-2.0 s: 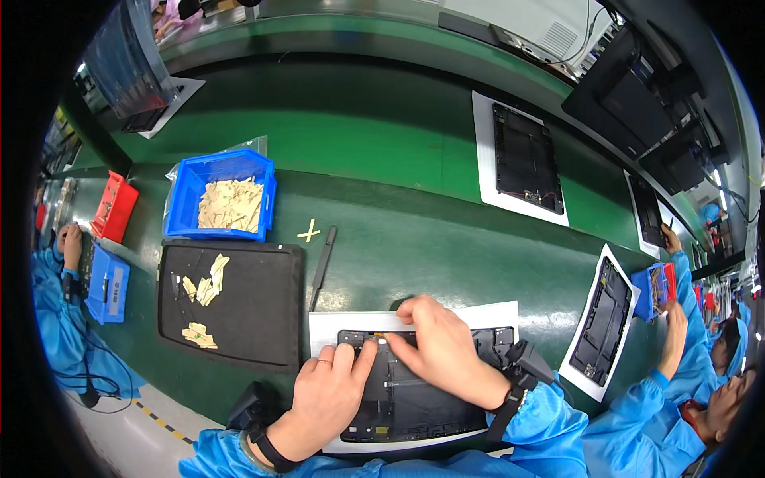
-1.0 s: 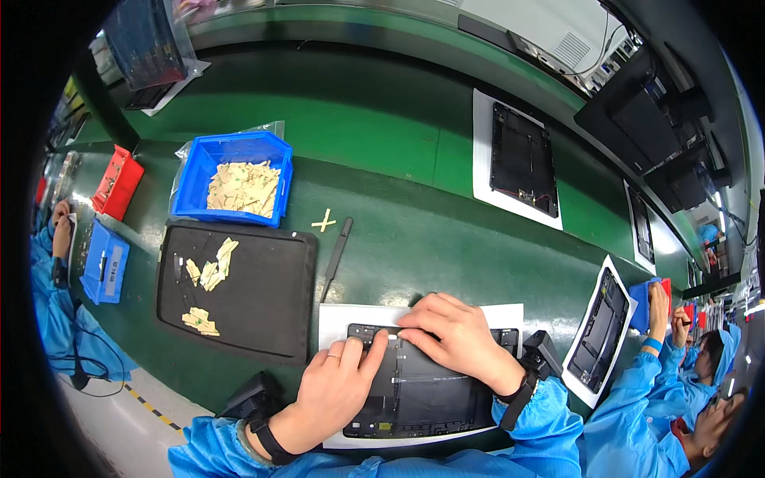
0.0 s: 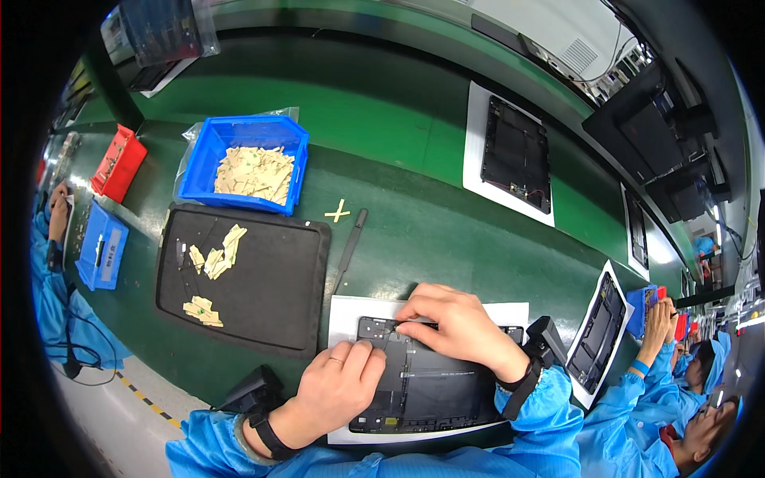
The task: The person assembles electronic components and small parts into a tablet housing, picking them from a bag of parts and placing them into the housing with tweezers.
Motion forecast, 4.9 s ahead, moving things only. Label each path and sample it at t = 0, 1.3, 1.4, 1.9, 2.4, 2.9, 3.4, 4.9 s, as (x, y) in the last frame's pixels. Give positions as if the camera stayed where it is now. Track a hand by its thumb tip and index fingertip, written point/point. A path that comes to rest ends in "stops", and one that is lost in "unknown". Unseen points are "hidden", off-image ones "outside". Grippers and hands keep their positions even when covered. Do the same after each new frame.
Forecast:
black tablet housing with white sheet: (433, 379) (440, 396) (443, 398) (450, 401) (389, 14) (159, 55) stops
black tablet housing with white sheet: (516, 154) (516, 154) (516, 154) (516, 154) (478, 138) (462, 132) (464, 115) (420, 401)
left hand: (370, 372)/(376, 351) (364, 339)/(364, 316) (374, 339)/(370, 311) (333, 311)/(352, 313) (227, 341)/(165, 306) (342, 375)/(348, 368) (346, 361)/(354, 353) (368, 409)/(373, 397)
right hand: (403, 325)/(408, 319) (442, 334)/(449, 330) (441, 335)/(446, 325) (558, 302)/(502, 315) (503, 98)/(491, 95) (483, 147)/(508, 150) (498, 132)/(497, 137) (373, 352)/(379, 348)

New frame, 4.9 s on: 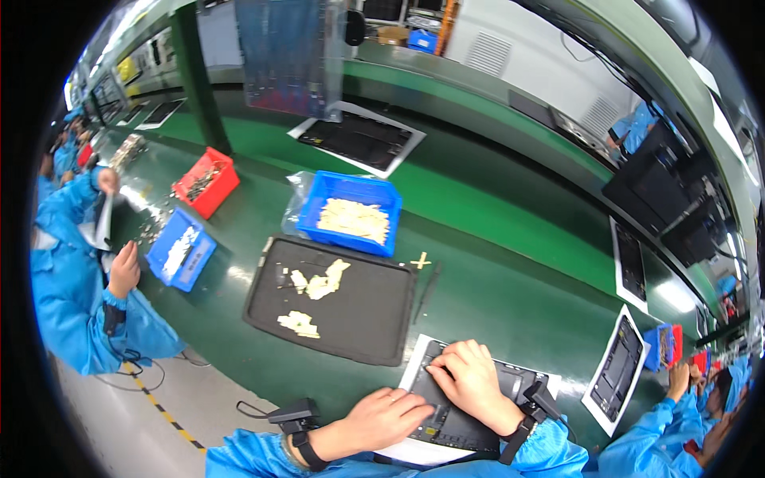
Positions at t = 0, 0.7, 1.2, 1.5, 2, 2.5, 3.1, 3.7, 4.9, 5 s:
small orange-black flex antenna: hidden hidden hidden (404, 351) (380, 315) (377, 287) (376, 271) (376, 254) (378, 282) (378, 284)
left hand: (424, 418)/(431, 406) (318, 297)/(312, 284) (373, 344)/(373, 337) (401, 348)/(409, 346) (377, 322)/(374, 316) (361, 294)/(360, 290) (358, 284)/(362, 275) (356, 232)/(353, 235) (366, 285)/(369, 273) (364, 293)/(372, 276)
right hand: (432, 371)/(438, 367) (457, 371)/(461, 368) (428, 377)/(428, 347) (418, 355)/(411, 346) (382, 318)/(381, 311) (387, 297)/(385, 287) (382, 281)/(383, 276) (386, 268)/(393, 261) (386, 278)/(379, 290) (385, 280)/(377, 292)

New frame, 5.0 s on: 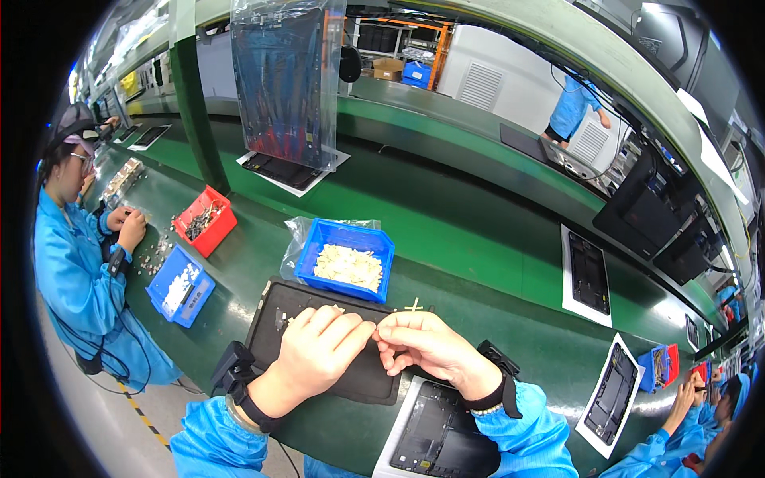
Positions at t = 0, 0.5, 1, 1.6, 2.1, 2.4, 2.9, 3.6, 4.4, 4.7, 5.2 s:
small orange-black flex antenna: (374, 331) (312, 305) (406, 386) (449, 402) (446, 395) (445, 394) (443, 394) (445, 396) stops
left hand: (361, 339)/(368, 325) (307, 313)/(309, 301) (394, 390)/(380, 367) (427, 425)/(431, 420) (418, 416)/(431, 405) (416, 417)/(432, 402) (415, 417)/(431, 403) (420, 421)/(433, 401) (418, 421)/(449, 400) stops
right hand: (381, 327)/(373, 338) (368, 309)/(367, 314) (422, 388)/(420, 374) (457, 404)/(460, 405) (456, 397)/(463, 399) (455, 397)/(461, 398) (454, 397)/(461, 398) (452, 400)/(460, 401) (466, 391)/(472, 390) (467, 390)/(473, 390) (462, 394)/(466, 390)

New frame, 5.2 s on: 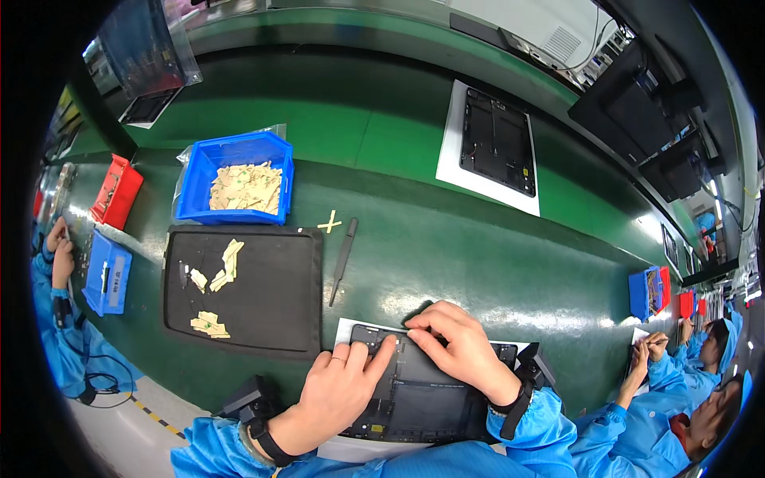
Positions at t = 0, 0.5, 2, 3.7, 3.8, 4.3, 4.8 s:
black tablet housing with white sheet: (426, 390) (426, 390) (426, 390) (577, 169) (556, 160) (562, 142) (562, 142)
black tablet housing with white sheet: (497, 141) (497, 141) (497, 141) (497, 141) (497, 141) (395, 98) (473, 298)
left hand: (365, 373)/(392, 339) (367, 375)/(382, 336) (379, 379)/(380, 365) (403, 362)/(402, 347) (410, 363)/(414, 350) (412, 379)/(428, 367) (395, 335)/(404, 313)
right hand: (412, 332)/(416, 326) (408, 337)/(408, 331) (388, 335)/(400, 326) (600, 192)/(601, 194) (585, 173)/(590, 181) (441, 130)/(448, 131) (510, 324)/(516, 297)

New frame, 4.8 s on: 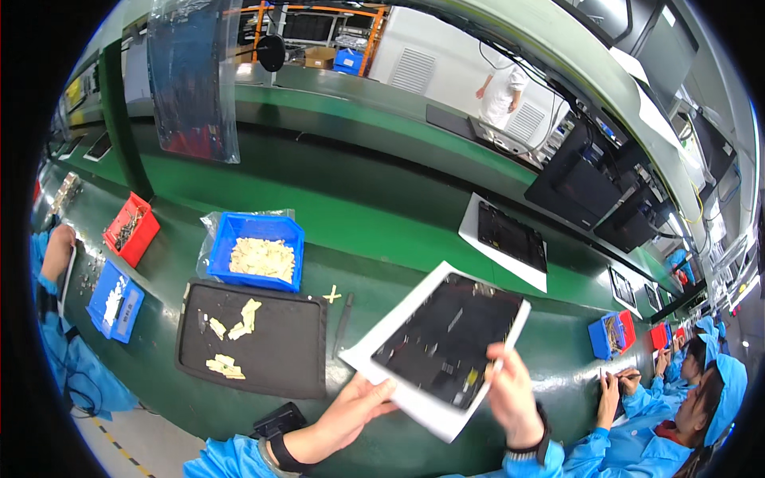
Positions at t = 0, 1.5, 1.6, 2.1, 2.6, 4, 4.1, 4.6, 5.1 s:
black tablet housing with white sheet: (449, 339) (415, 416) stops
small orange-black flex antenna: hidden hidden hidden hidden (353, 411) (358, 400) (359, 401) (330, 375) (334, 348)
left hand: (390, 381)/(395, 367) (247, 339)/(244, 333) (246, 341)/(243, 335) (250, 350)/(245, 348) (347, 411)/(360, 403) (340, 409)/(343, 401) (337, 410)/(341, 400) (313, 366)/(311, 362) (257, 309)/(258, 294)
right hand: (482, 371)/(485, 350) (378, 402)/(391, 398) (380, 402)/(393, 398) (374, 403)/(380, 396) (365, 415)/(358, 406) (369, 410)/(365, 400) (367, 410)/(363, 403) (349, 383)/(348, 378) (347, 353)/(346, 348)

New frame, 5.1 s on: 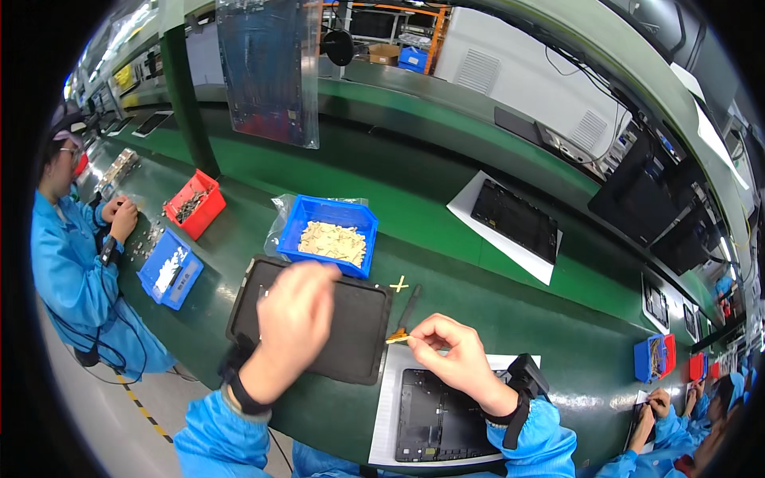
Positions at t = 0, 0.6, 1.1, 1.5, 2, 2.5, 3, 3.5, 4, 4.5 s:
black tablet housing with white sheet: (461, 413) (461, 413) (461, 413) (461, 413) (461, 413) (448, 426) (461, 424) stops
small orange-black flex antenna: (398, 338) (381, 362) (290, 312) (380, 363) (454, 395) (462, 403) (444, 394) (435, 386) stops
left hand: (325, 292)/(329, 278) (363, 368)/(368, 358) (291, 332)/(291, 320) (369, 366)/(359, 311) (431, 431)/(426, 402) (397, 472)/(402, 461) (428, 415)/(429, 404) (401, 408)/(410, 394) (401, 416)/(412, 394) (404, 411)/(419, 396)
right hand: (411, 345)/(411, 340) (391, 362)/(382, 367) (381, 330)/(378, 328) (397, 311)/(398, 306) (465, 395)/(467, 391) (471, 400)/(468, 401) (452, 395)/(452, 397) (445, 386)/(453, 390) stops

